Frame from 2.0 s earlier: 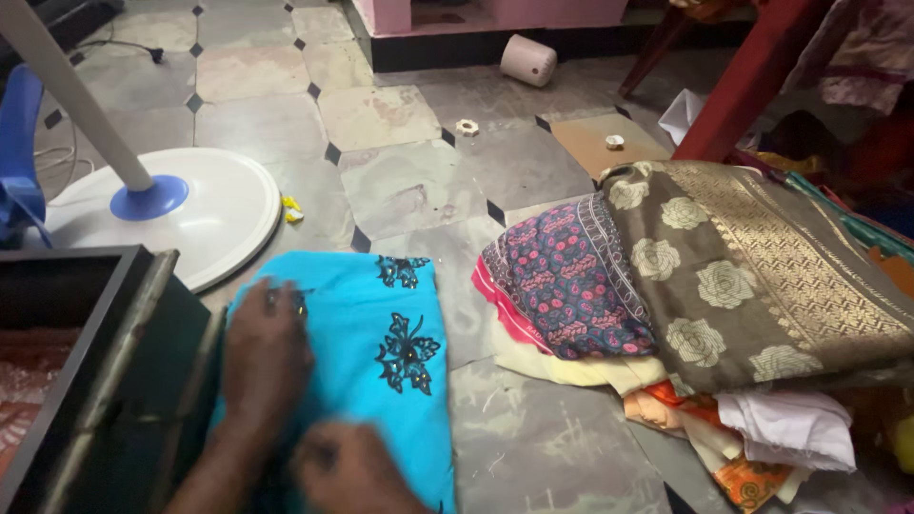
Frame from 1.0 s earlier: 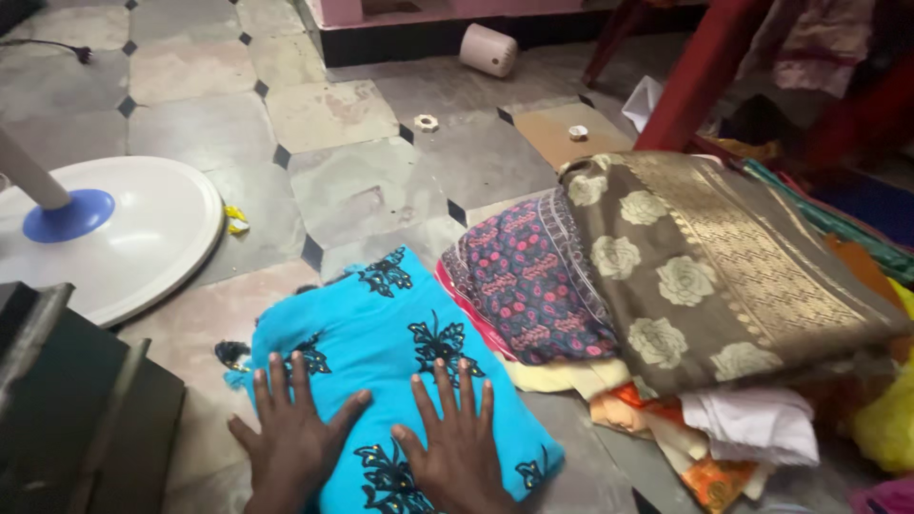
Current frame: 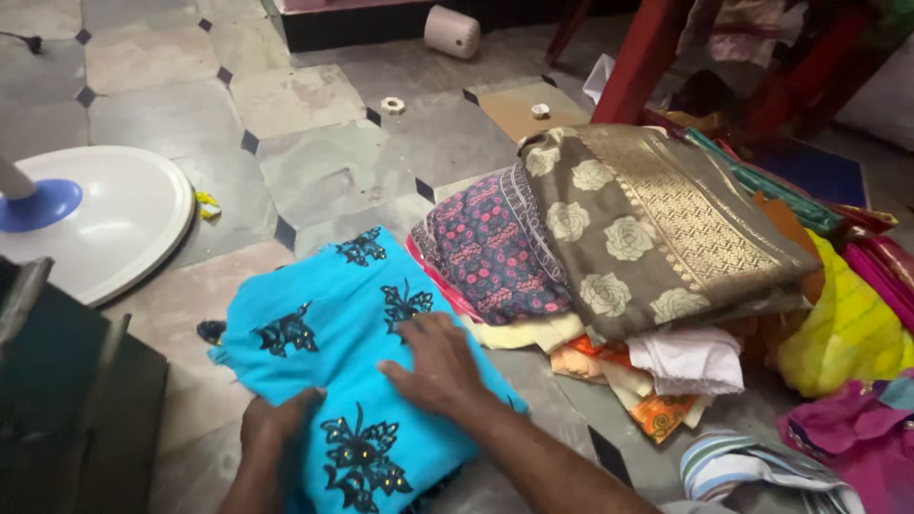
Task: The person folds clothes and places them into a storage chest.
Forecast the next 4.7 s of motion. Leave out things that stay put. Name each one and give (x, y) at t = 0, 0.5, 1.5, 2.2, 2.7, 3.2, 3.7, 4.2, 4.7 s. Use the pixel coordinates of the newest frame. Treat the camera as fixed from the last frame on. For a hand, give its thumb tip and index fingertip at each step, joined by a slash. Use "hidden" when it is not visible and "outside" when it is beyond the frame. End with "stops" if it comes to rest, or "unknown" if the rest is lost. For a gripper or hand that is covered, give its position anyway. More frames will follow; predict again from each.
turquoise saree with black embroidery: (357, 371) (381, 384) (370, 406) outside hidden outside outside outside outside
left hand: (316, 395)/(298, 392) (328, 393)/(299, 384) (348, 390)/(322, 372) outside unknown
right hand: (381, 368)/(396, 328) (423, 374)/(452, 353) (417, 386)/(416, 316) (18, 240)/outside unknown

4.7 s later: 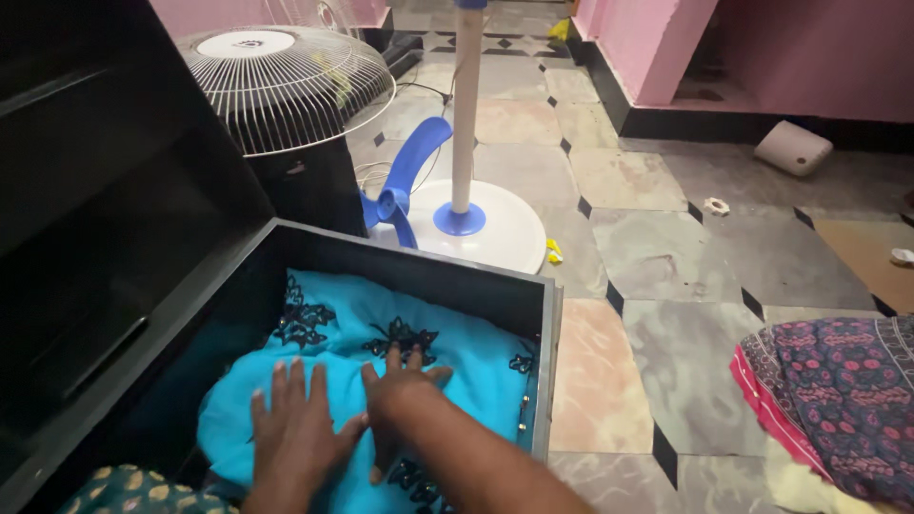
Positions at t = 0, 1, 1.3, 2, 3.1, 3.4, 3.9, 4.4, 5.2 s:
turquoise saree with black embroidery: (371, 385) (372, 409) (360, 389) (676, 408) stops
olive and gold rose-patterned saree: outside outside outside outside (894, 433) (911, 443) outside (608, 446) (608, 423)
left hand: (360, 411)/(316, 350) (370, 429)/(316, 382) (361, 410)/(312, 362) (870, 414)/(871, 385) outside outside outside (628, 441)/(610, 474) (654, 498)/(626, 434)
right hand: (371, 478)/(366, 361) (412, 472)/(424, 377) (411, 472)/(413, 421) outside outside outside outside (720, 511)/(729, 484) outside

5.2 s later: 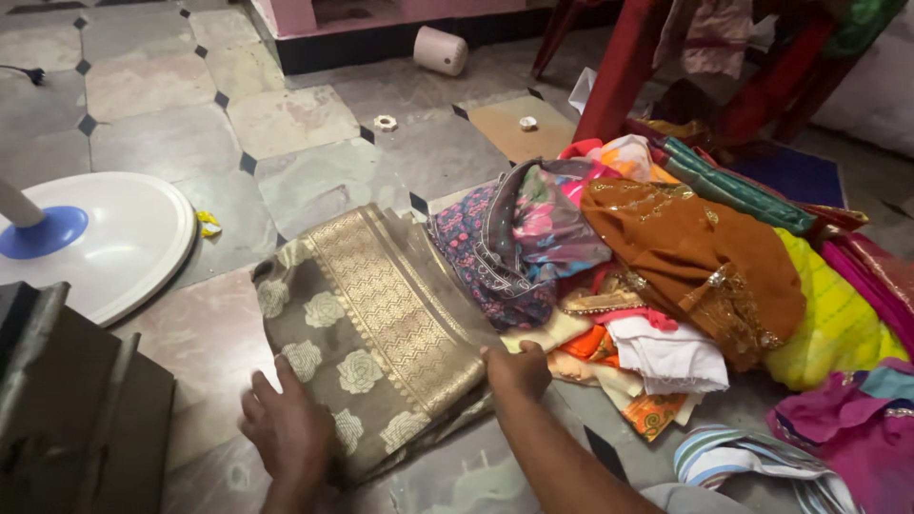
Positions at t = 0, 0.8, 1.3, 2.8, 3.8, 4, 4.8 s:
olive and gold rose-patterned saree: (371, 340) (314, 349) (289, 349) (401, 319) (379, 340) (385, 346) (387, 330)
left hand: (328, 404)/(286, 363) (219, 357)/(214, 352) (190, 361)/(165, 340) (250, 347)/(263, 365) (260, 427)/(251, 425) (286, 393)/(263, 375) (304, 306)/(333, 322)
right hand: (486, 350)/(516, 350) (393, 340)/(414, 323) (432, 328)/(438, 312) (278, 405)/(274, 369) (529, 290)/(536, 274) (465, 286)/(489, 260) (332, 371)/(334, 311)

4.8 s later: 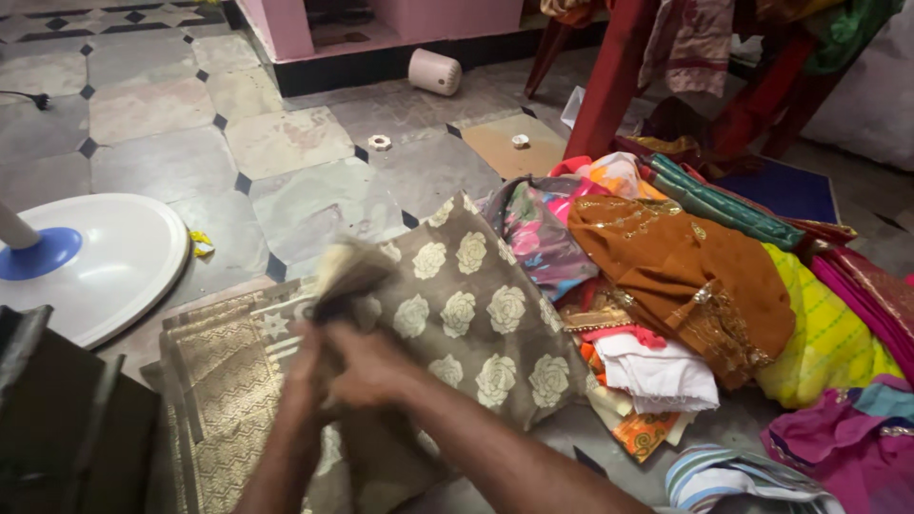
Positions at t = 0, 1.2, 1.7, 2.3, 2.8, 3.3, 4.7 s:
olive and gold rose-patterned saree: (378, 357) (323, 380) (341, 327) (367, 362) (327, 372) (340, 392) (328, 378)
left hand: (299, 333)/(329, 348) (391, 323)/(378, 329) (323, 233)/(314, 225) (192, 424)/(185, 414) (194, 435)/(189, 416) (288, 411)/(264, 375) (353, 354)/(335, 364)
right hand: (325, 398)/(330, 337) (405, 388)/(394, 380) (453, 182)/(423, 190) (561, 292)/(514, 304) (494, 351)/(500, 343) (495, 344)/(538, 346) (455, 363)/(466, 350)

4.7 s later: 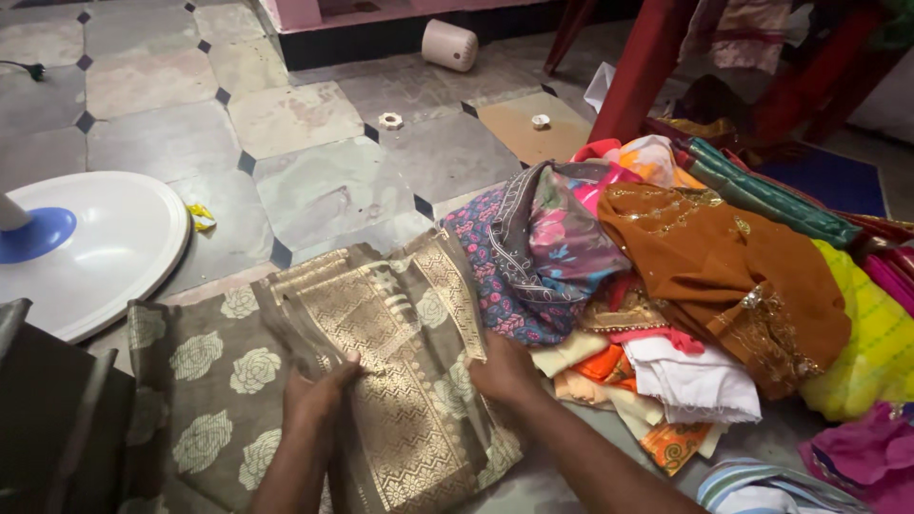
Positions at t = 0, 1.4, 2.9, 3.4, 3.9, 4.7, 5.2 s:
olive and gold rose-patterned saree: (328, 378) (388, 360) (333, 389) (341, 389) (350, 362) (361, 351) (374, 352)
left hand: (354, 353)/(336, 363) (391, 399)/(355, 372) (283, 416)/(223, 424) (292, 419)/(288, 421) (314, 347)/(267, 322) (303, 358)/(276, 324) (294, 365)/(269, 331)
right hand: (464, 363)/(476, 349) (492, 298)/(487, 297) (407, 405)/(442, 345) (431, 389)/(430, 349) (365, 437)/(374, 385) (379, 380)/(374, 332) (328, 459)/(329, 405)

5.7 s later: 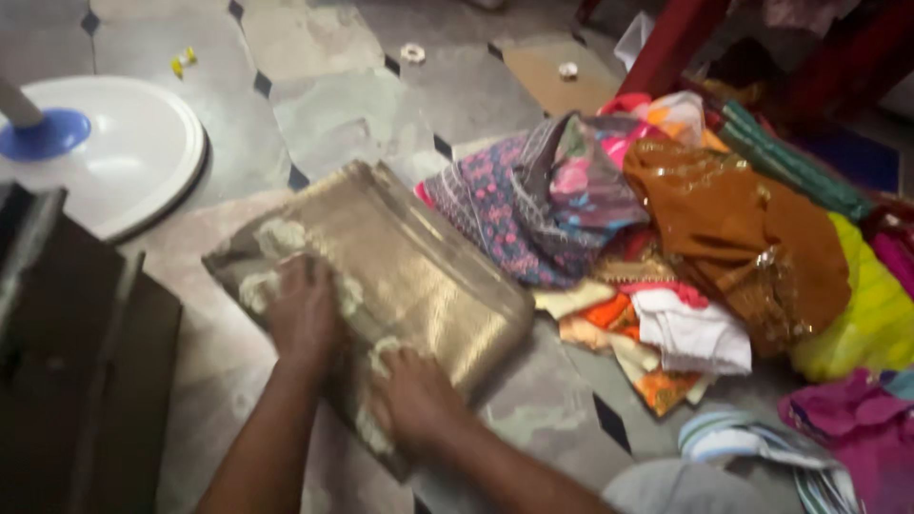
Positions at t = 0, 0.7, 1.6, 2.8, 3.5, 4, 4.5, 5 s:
olive and gold rose-patterned saree: (371, 307) (371, 301) (379, 325) outside outside outside outside outside
left hand: (326, 313)/(312, 270) (369, 319)/(333, 283) (329, 317)/(304, 301) outside outside outside outside outside
right hand: (374, 408)/(378, 388) (450, 345)/(470, 298) (431, 318)/(428, 288) outside outside (0, 485)/outside outside outside

